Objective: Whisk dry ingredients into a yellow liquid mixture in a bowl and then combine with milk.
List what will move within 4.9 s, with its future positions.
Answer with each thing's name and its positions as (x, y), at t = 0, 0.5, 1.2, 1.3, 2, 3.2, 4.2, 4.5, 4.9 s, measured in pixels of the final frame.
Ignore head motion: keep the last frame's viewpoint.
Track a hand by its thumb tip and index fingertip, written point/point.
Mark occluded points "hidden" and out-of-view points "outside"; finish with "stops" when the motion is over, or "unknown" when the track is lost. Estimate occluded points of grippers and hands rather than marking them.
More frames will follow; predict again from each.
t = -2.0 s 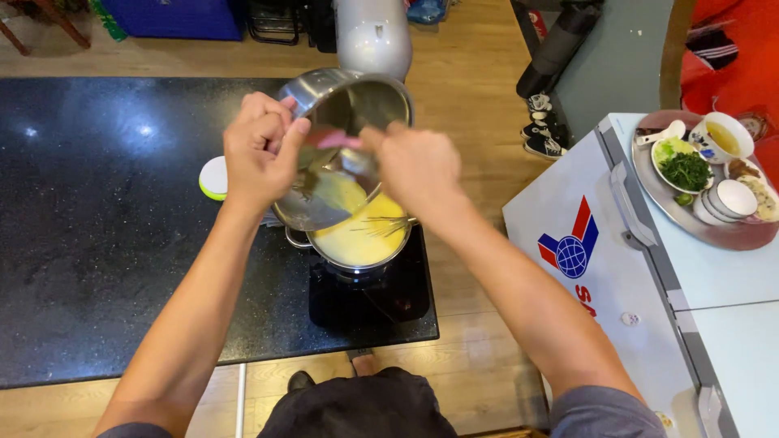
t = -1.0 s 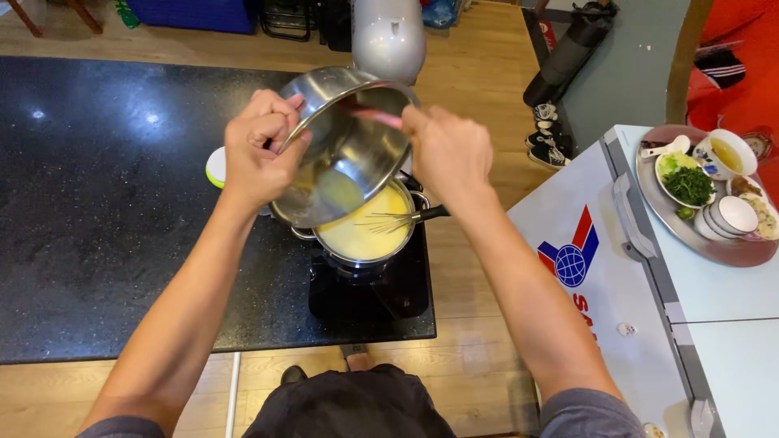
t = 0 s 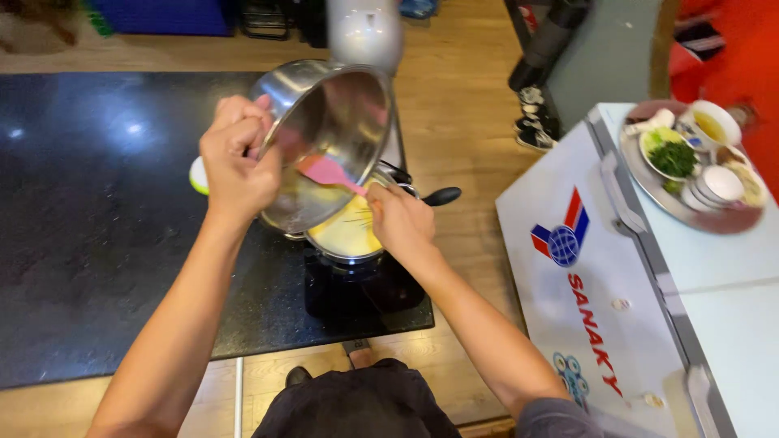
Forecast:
stainless steel mixing bowl: (324, 144) (311, 151) (342, 149) (340, 151) (360, 147) (334, 147) (329, 138) (333, 147) (353, 138)
pink silicone spatula: (342, 180) (353, 185) (384, 183) (402, 171) (392, 188) hidden (413, 207) (391, 219) (378, 232)
left hand: (271, 142)/(248, 153) (264, 160)/(257, 179) (299, 178)/(301, 181) (300, 180)/(297, 185) (314, 189)/(308, 200) (302, 191)/(300, 200) (283, 185)/(278, 190) (277, 184)/(268, 197) (305, 184)/(297, 196)
right hand: (377, 200)/(374, 196) (379, 210)/(375, 204) (401, 213)/(400, 209) (412, 200)/(415, 199) (403, 202)/(404, 200) (394, 201)/(378, 185) (441, 233)/(442, 231) (425, 240)/(429, 237) (409, 253)/(415, 248)

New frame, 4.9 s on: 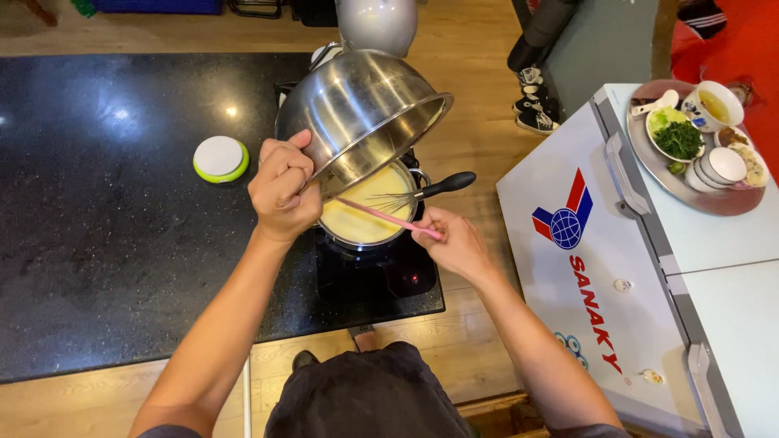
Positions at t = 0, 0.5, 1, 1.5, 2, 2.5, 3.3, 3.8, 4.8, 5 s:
stainless steel mixing bowl: (359, 119) (346, 116) (342, 135) (357, 126) (328, 127) (331, 139) (315, 126) (293, 95) (213, 123) (171, 149)
pink silicone spatula: (383, 215) (410, 216) (415, 199) (384, 227) (403, 218) (329, 225) (392, 172) (367, 219) (386, 193) (379, 226)
left hand: (309, 170)/(303, 183) (278, 149)/(266, 161) (273, 133)/(258, 139) (306, 156)/(299, 175) (278, 165)/(269, 183) (276, 187)/(263, 214) (268, 155)/(249, 197) (248, 136)/(243, 178) (145, 138)/(135, 178) (99, 171)/(93, 190)
right hand: (416, 236)/(422, 231) (440, 240)/(446, 236) (441, 226)/(443, 222) (413, 246)/(423, 243) (432, 246)/(440, 242) (357, 242)/(361, 241) (422, 210)/(431, 209) (405, 246)/(410, 248) (385, 233)/(394, 236) (377, 261)/(389, 261)

